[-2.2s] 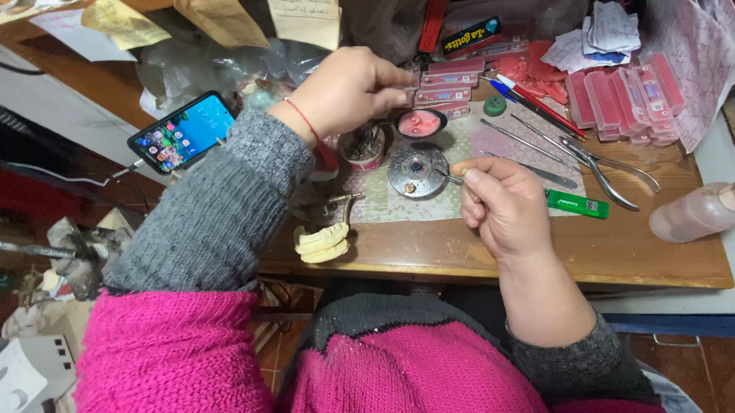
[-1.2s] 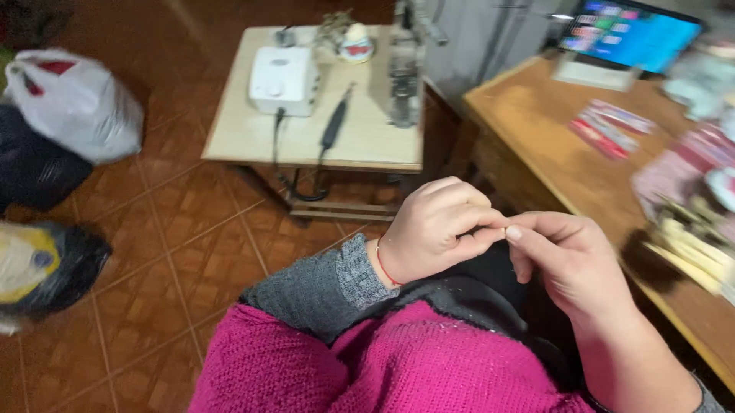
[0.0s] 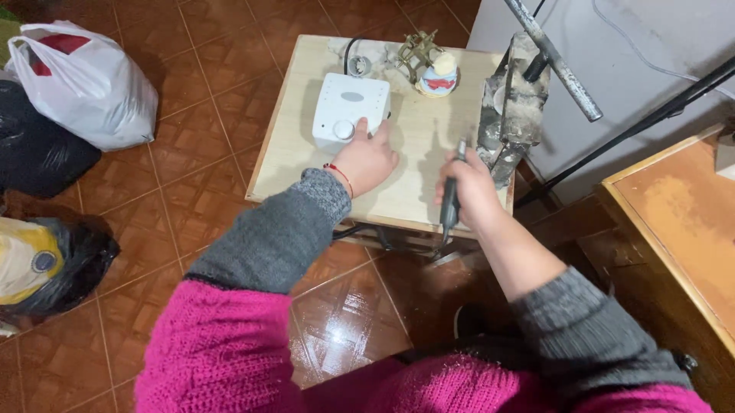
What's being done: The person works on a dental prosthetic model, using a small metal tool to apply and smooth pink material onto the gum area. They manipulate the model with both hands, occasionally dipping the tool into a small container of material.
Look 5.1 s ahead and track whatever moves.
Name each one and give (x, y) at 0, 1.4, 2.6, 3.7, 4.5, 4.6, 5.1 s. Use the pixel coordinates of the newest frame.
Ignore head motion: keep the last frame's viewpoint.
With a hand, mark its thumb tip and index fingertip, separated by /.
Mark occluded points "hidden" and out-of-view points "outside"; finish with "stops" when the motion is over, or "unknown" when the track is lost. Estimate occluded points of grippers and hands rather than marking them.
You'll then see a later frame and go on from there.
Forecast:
black rotary grinder handpiece: (451, 195) (537, 327) (507, 307) (504, 310) (505, 309) (506, 310) (543, 311)
small artificial tooth: hidden (471, 288) (458, 279) stops
left hand: (384, 162)/(384, 154) (472, 291)/(464, 284) (458, 286)/(452, 283) (457, 289)/(453, 288) (458, 292)/(454, 288) (457, 292)/(453, 288) (461, 295)/(461, 286)
right hand: (445, 167)/(447, 157) (458, 303)/(483, 292) (447, 298)/(469, 283) (445, 301)/(460, 290) (447, 304)/(467, 290) (448, 304)/(466, 289) (462, 285)/(459, 287)

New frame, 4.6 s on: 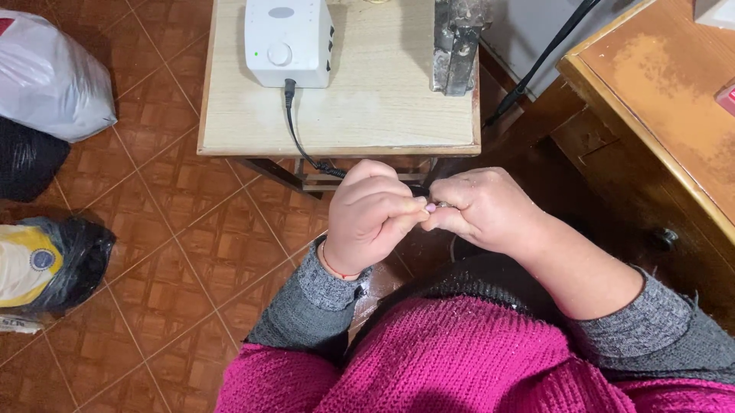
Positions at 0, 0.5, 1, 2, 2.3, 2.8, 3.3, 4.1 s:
black rotary grinder handpiece: (442, 205) (478, 199) (483, 196) (480, 217) (457, 218) (452, 219) (479, 202) (477, 198)
small artificial tooth: (421, 202) (429, 203) (433, 203) (425, 224) (422, 222) (423, 224) (427, 212) (436, 193)
left hand: (426, 210)/(419, 206) (429, 213)/(425, 202) (431, 206)/(426, 200) (431, 226)/(416, 221) (433, 228)/(414, 219) (433, 230)/(415, 221) (430, 209)/(419, 204) (433, 203)/(428, 190)
right hand: (422, 228)/(444, 211) (436, 206)/(435, 209) (443, 207)/(437, 204) (437, 229)/(437, 227) (424, 242)/(445, 221) (422, 243)/(446, 223) (436, 213)/(435, 212) (442, 187)/(438, 205)

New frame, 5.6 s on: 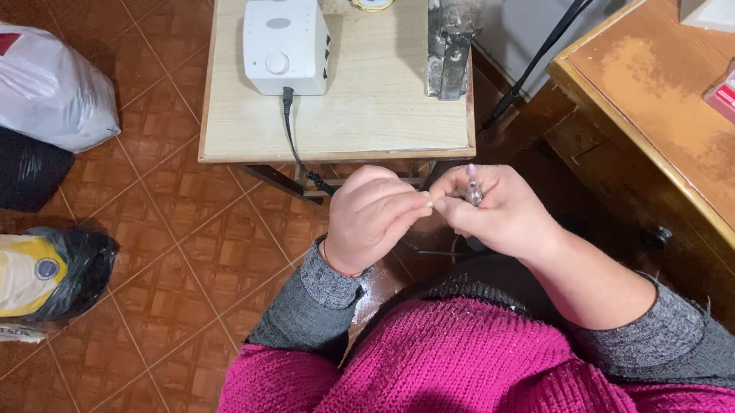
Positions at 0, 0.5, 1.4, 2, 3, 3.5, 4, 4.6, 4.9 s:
black rotary grinder handpiece: (473, 200) (470, 207) (496, 212) (396, 128) (415, 101) stops
small artificial tooth: (431, 203) (432, 211) hidden hidden hidden hidden hidden outside outside
left hand: (428, 211)/(422, 198) (432, 218)/(427, 203) (355, 101)/(351, 100) (350, 103)/(351, 95) (703, 289)/(695, 292) outside outside outside outside
right hand: (441, 206)/(434, 208) (441, 213)/(433, 209) (447, 167)/(450, 172) (395, 93)/(400, 79) outside outside outside outside outside

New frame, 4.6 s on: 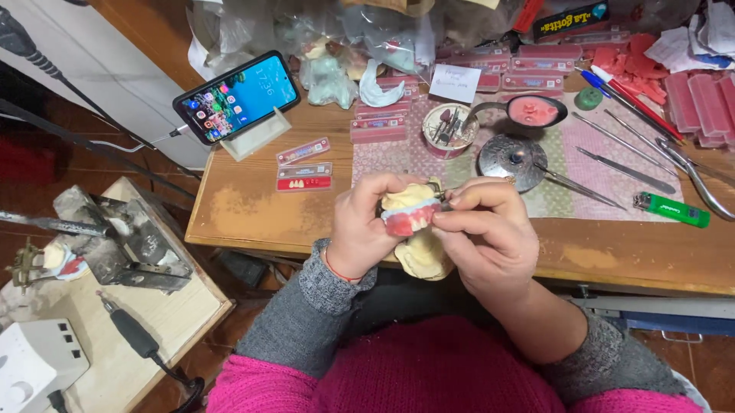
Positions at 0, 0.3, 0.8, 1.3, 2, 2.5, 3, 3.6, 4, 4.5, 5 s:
dental cast with pink wax gums on articulator: (416, 227) (410, 230) (408, 233) (412, 233) (413, 235) (418, 234) (419, 233) (421, 233) (422, 233) (422, 231) (414, 204)
small artificial tooth: (436, 215) (433, 220) (437, 233) (441, 239) (439, 241) (442, 240) (442, 239) (444, 238) (445, 238) (444, 233) hidden
left hand: (429, 215)/(400, 186) (428, 218)/(398, 188) (432, 227)/(404, 195) (435, 230)/(410, 203) (435, 233)/(411, 202) (438, 235)/(415, 204) (440, 234)/(418, 202) (439, 231)/(420, 201) (437, 228)/(419, 199) (439, 224)/(418, 197) (421, 179)/(402, 140)
right hand: (436, 227)/(440, 221) (428, 229)/(437, 221) (429, 236)/(448, 239) (434, 239)/(452, 244) (435, 242)/(447, 240) (437, 242)/(450, 236) (438, 236)/(449, 233) (439, 237)/(454, 235) (439, 235)/(454, 234) (439, 232)/(454, 229) (421, 276)/(450, 172)

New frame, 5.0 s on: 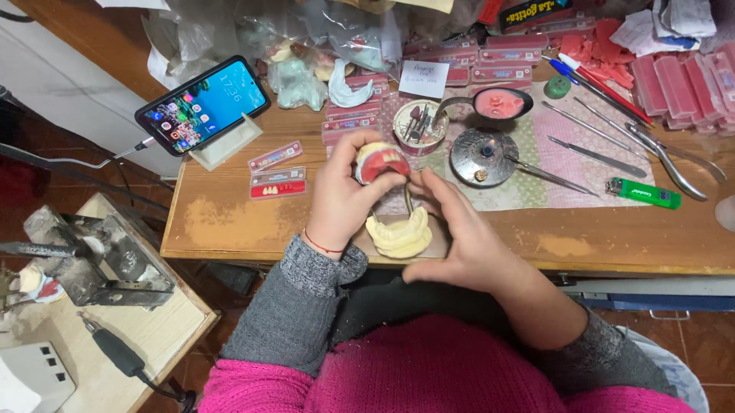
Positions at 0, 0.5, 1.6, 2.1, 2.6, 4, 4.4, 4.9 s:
dental cast with pink wax gums on articulator: (393, 204) (396, 205) (398, 218) (397, 219) (394, 220) (396, 212) (387, 206) (395, 188)
metal wax spatula: (552, 177) (552, 177) (552, 177) (552, 177) (552, 177) (560, 178) (598, 179) (563, 167)
left hand: (401, 178)/(379, 141) (378, 177)/(384, 143) (410, 244)/(400, 180) (408, 246)/(402, 181) (408, 246)/(400, 182) (395, 239)/(379, 174) (413, 237)/(366, 166) (376, 201)/(391, 165)
right hand: (407, 276)/(428, 170) (405, 257)/(424, 168) (408, 248)/(421, 199) (407, 245)/(416, 207) (404, 244)/(413, 209) (566, 185)/(585, 180) (573, 182)/(567, 161) (559, 158)/(542, 153)

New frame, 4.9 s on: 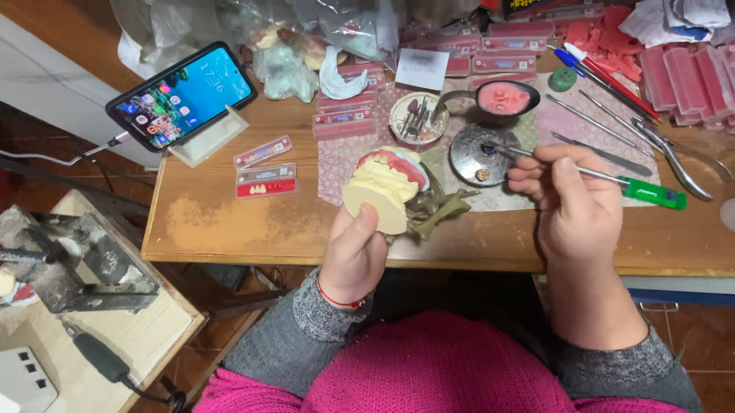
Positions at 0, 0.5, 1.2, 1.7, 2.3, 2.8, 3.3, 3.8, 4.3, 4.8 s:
dental cast with pink wax gums on articulator: (388, 190) (405, 176) (411, 189) (410, 190) (411, 191) (415, 196) (416, 207) (412, 207) stops
metal wax spatula: (568, 166) (571, 165) (583, 147) (577, 146) (569, 150) (566, 152) (567, 154) (545, 171) (502, 188) (498, 198)
left hand: (368, 205)/(384, 164) (369, 174)/(388, 141) (395, 212)/(392, 154) (394, 212)/(391, 153) (393, 211)/(390, 157) (390, 214)/(394, 161) (394, 228)/(395, 163) (383, 224)/(394, 165) stops
right hand: (565, 157)/(546, 151) (586, 156)/(551, 152) (592, 142)/(565, 138) (584, 141)/(560, 137) (608, 141)/(571, 150) (595, 144)/(557, 147) (597, 145)/(561, 149) (584, 157)/(546, 174) (539, 180)/(507, 194) (538, 193)/(505, 203)

